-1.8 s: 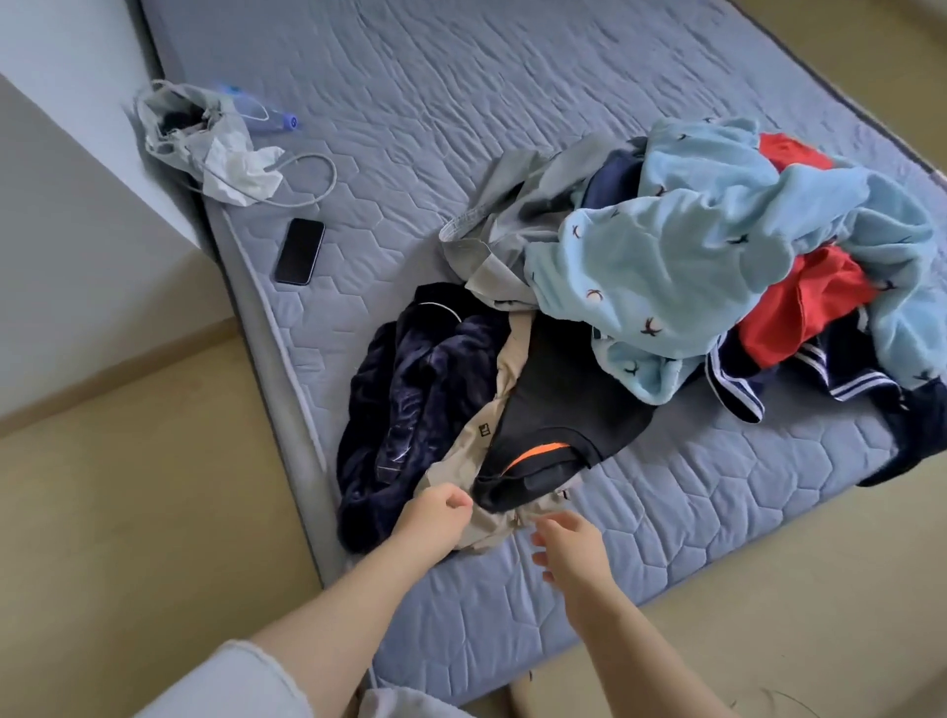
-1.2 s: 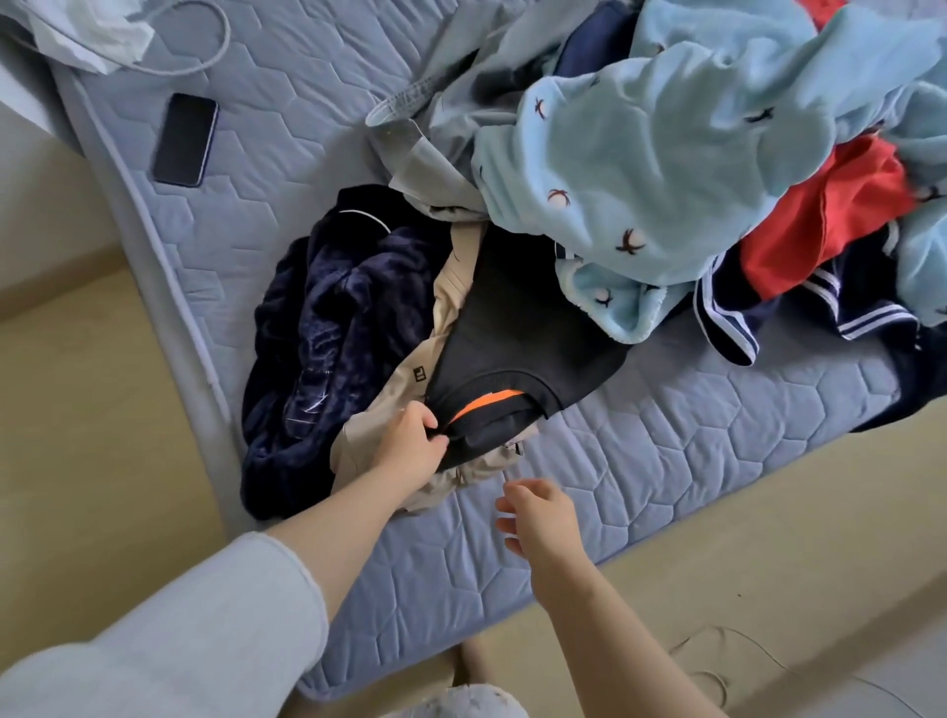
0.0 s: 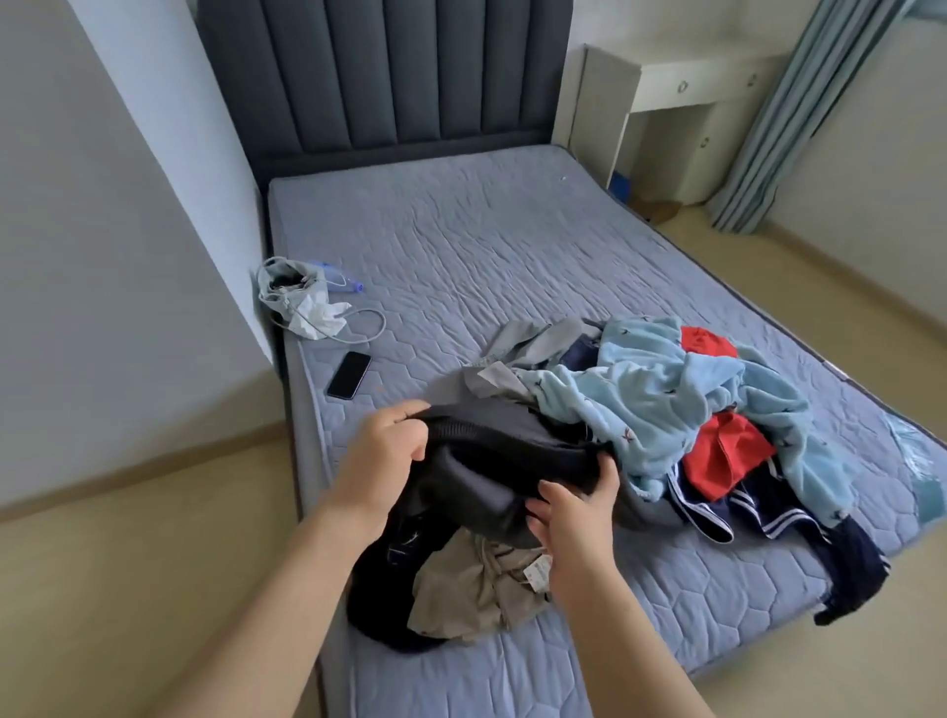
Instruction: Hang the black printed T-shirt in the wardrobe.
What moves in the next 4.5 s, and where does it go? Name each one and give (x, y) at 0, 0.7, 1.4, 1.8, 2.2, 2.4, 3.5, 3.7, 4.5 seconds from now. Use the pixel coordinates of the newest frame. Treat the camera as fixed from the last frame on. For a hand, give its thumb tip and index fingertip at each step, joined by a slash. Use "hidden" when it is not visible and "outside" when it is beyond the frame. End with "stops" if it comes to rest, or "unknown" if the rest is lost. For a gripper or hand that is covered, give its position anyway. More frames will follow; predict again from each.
black printed T-shirt: (496, 466) (351, 460) (368, 586) (370, 583) (395, 585) (369, 560) hidden hidden hidden
left hand: (420, 454)/(449, 444) (184, 345)/(210, 343) (356, 508)/(378, 498) (281, 522)/(311, 473) (373, 487)/(402, 470) (289, 449)/(297, 431) unknown
right hand: (540, 479)/(592, 440) (425, 315)/(426, 300) (357, 432)/(396, 416) (383, 504)/(370, 468) (400, 479)/(360, 471) (370, 435)/(367, 372) unknown

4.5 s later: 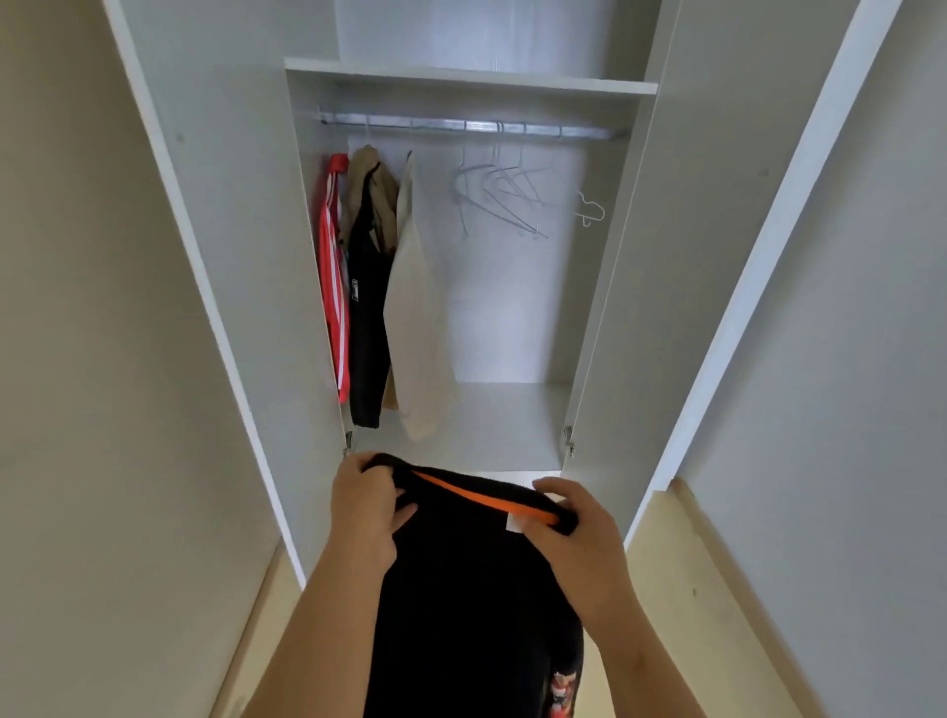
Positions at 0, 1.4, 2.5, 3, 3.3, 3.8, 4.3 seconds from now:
black printed T-shirt: (466, 592) (392, 267) (397, 245) (394, 269) (408, 286) (436, 321) (505, 380)
white wire hanger: (462, 197) (462, 197) (442, 171) (440, 177) (449, 195) (463, 206) (552, 286)
left hand: (388, 473)/(395, 454) (369, 201)/(368, 198) (371, 194)/(369, 200) (370, 212)/(367, 216) unknown
right hand: (515, 510)/(522, 488) (463, 244)/(459, 237) (453, 192)/(451, 187) (451, 210)/(447, 209) (460, 243)/(462, 248) (496, 274)/(503, 277) (564, 348)/(563, 349)

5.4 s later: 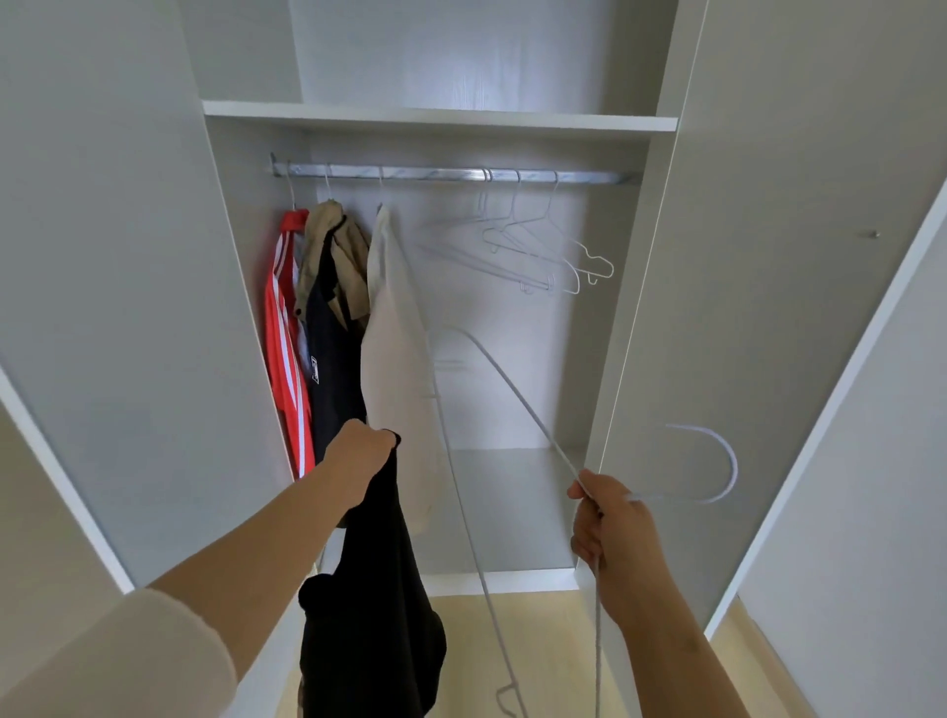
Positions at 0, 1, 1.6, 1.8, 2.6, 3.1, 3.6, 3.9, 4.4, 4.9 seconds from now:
black printed T-shirt: (373, 607) (426, 566) (437, 577) (441, 582) (414, 571) (402, 574) (447, 565) (482, 557) (478, 557) (445, 570)
white wire hanger: (547, 511) (561, 513) (567, 520) (561, 493) (548, 507) (549, 520) (553, 513) (586, 507) (639, 450) (607, 407)
left hand: (388, 439)/(383, 448) (392, 401)/(376, 404) (426, 408)/(426, 412) (416, 427)/(420, 433) (386, 396)/(373, 403) (445, 404)/(439, 412) (486, 402)/(482, 407) (557, 447)/(559, 440) (548, 409)/(549, 403) (505, 389)/(510, 374)
right hand: (579, 477)/(571, 501) (589, 488)/(592, 517) (613, 489)/(611, 515) (601, 450)/(602, 477) (586, 461)/(584, 499) (574, 466)/(575, 502) (585, 452)/(579, 485) (593, 453)/(581, 483) (668, 403)/(677, 406) (512, 502)/(516, 501)

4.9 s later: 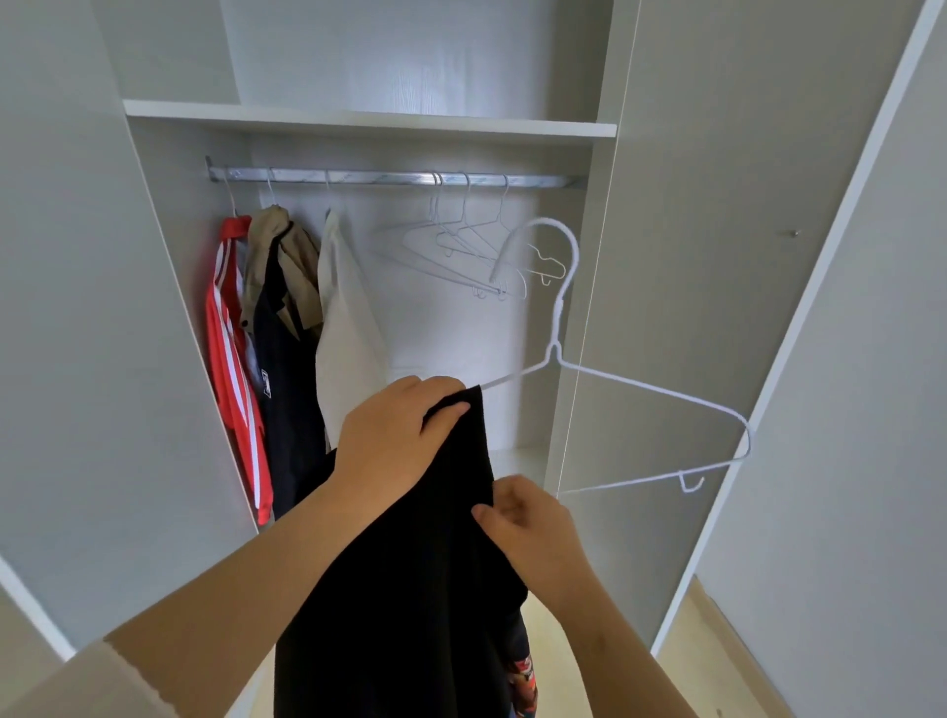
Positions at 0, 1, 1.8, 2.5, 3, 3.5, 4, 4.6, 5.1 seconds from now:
black printed T-shirt: (407, 585) (347, 577) (326, 586) (329, 586) (331, 585) (314, 605) (340, 620) (412, 610) (407, 609)
white wire hanger: (559, 407) (395, 424) (297, 439) (301, 435) (295, 435) (293, 477) (400, 481) (463, 471) (439, 461)
left hand: (460, 394)/(464, 379) (286, 431)/(295, 409) (264, 420)/(286, 409) (264, 419)/(285, 405) (255, 423)/(274, 416) (272, 472)/(292, 465) (376, 467)/(387, 449) (400, 471)/(411, 452) (404, 445)/(407, 447)
right hand: (473, 508)/(477, 507) (514, 529)/(544, 496) (526, 513)/(521, 495) (532, 516)/(514, 512) (537, 512)/(526, 508) (562, 519)/(546, 517) (469, 529)/(438, 533) (521, 500)/(525, 493) (513, 486)/(522, 471)

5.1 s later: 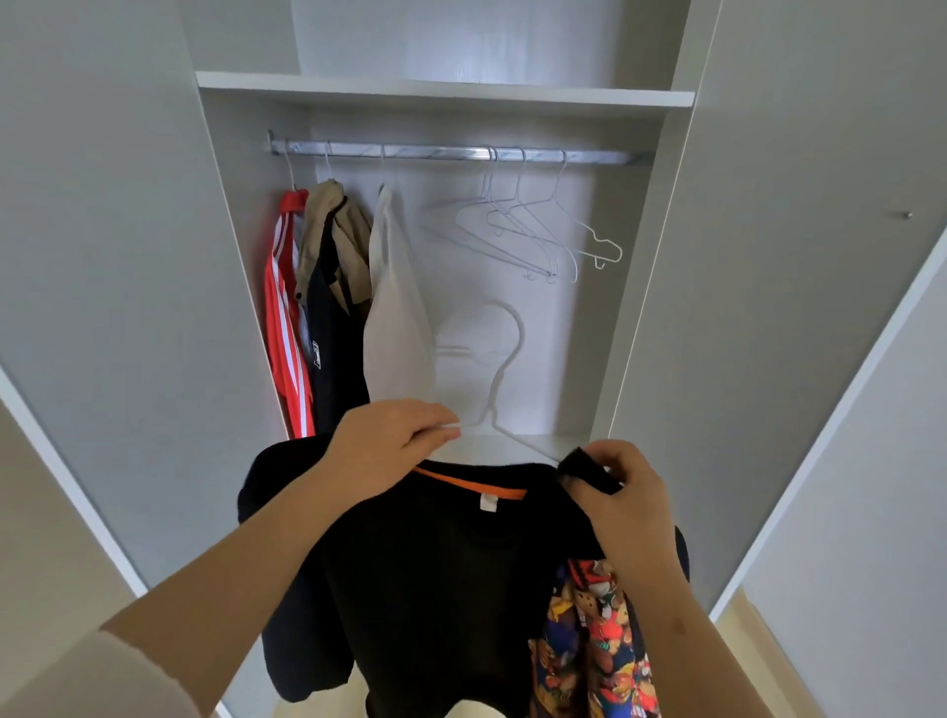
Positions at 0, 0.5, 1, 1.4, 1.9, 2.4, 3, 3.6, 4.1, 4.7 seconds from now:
black printed T-shirt: (451, 585) (440, 582) (429, 585) (422, 591) (444, 604) (479, 614) (472, 466) (413, 315) (421, 246) (431, 230)
white wire hanger: (488, 441) (469, 427) (427, 425) (439, 421) (479, 443) (525, 479) (496, 407) (453, 275) (437, 213) (432, 186)
left hand: (454, 423)/(457, 425) (442, 412)/(463, 393) (432, 387)/(431, 411) (442, 386)/(429, 419) (482, 407)/(467, 441) (479, 430)/(493, 429) (410, 392)/(418, 393) (382, 258)/(385, 257) (397, 232)/(396, 224) (379, 237)/(389, 217)
right hand: (563, 473)/(575, 459) (637, 478)/(617, 464) (570, 477)/(594, 443) (667, 510)/(638, 483) (550, 455)/(532, 449) (549, 495)/(577, 513) (511, 446)/(510, 442) (461, 298)/(453, 291) (440, 223)/(433, 219) (432, 197)/(428, 191)

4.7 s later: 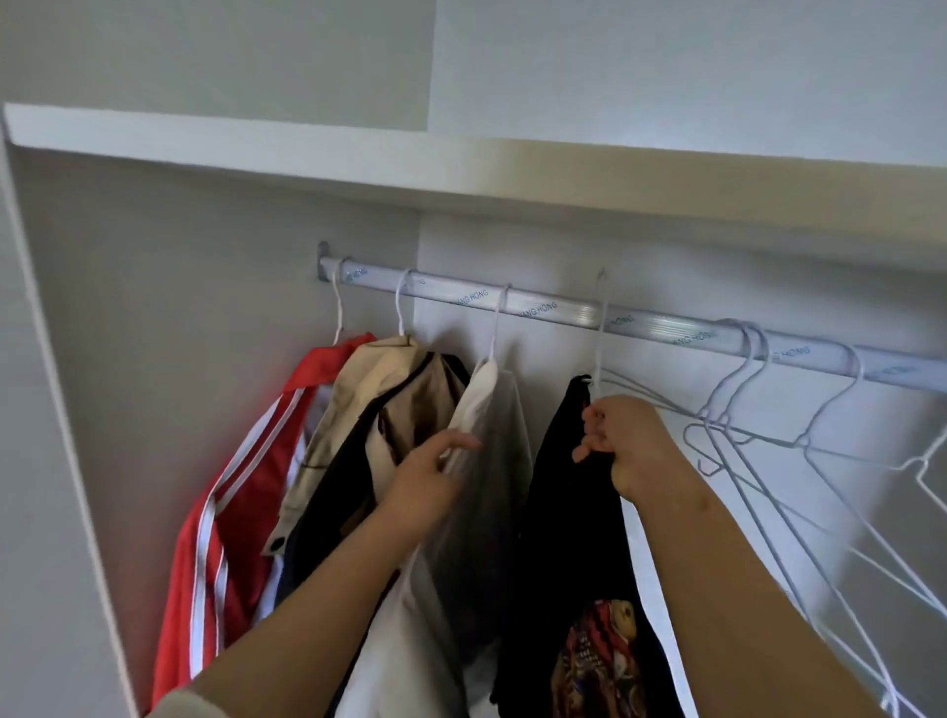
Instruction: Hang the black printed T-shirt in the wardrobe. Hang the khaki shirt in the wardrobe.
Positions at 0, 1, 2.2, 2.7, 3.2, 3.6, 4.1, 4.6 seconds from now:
black printed T-shirt: (577, 577) (465, 601) outside hidden hidden hidden hidden hidden
white wire hanger: (596, 400) (525, 418) hidden hidden hidden hidden hidden hidden
left hand: (453, 478)/(482, 446) (433, 481)/(439, 427) unknown
right hand: (590, 418)/(585, 414) (475, 481)/(507, 424) unknown

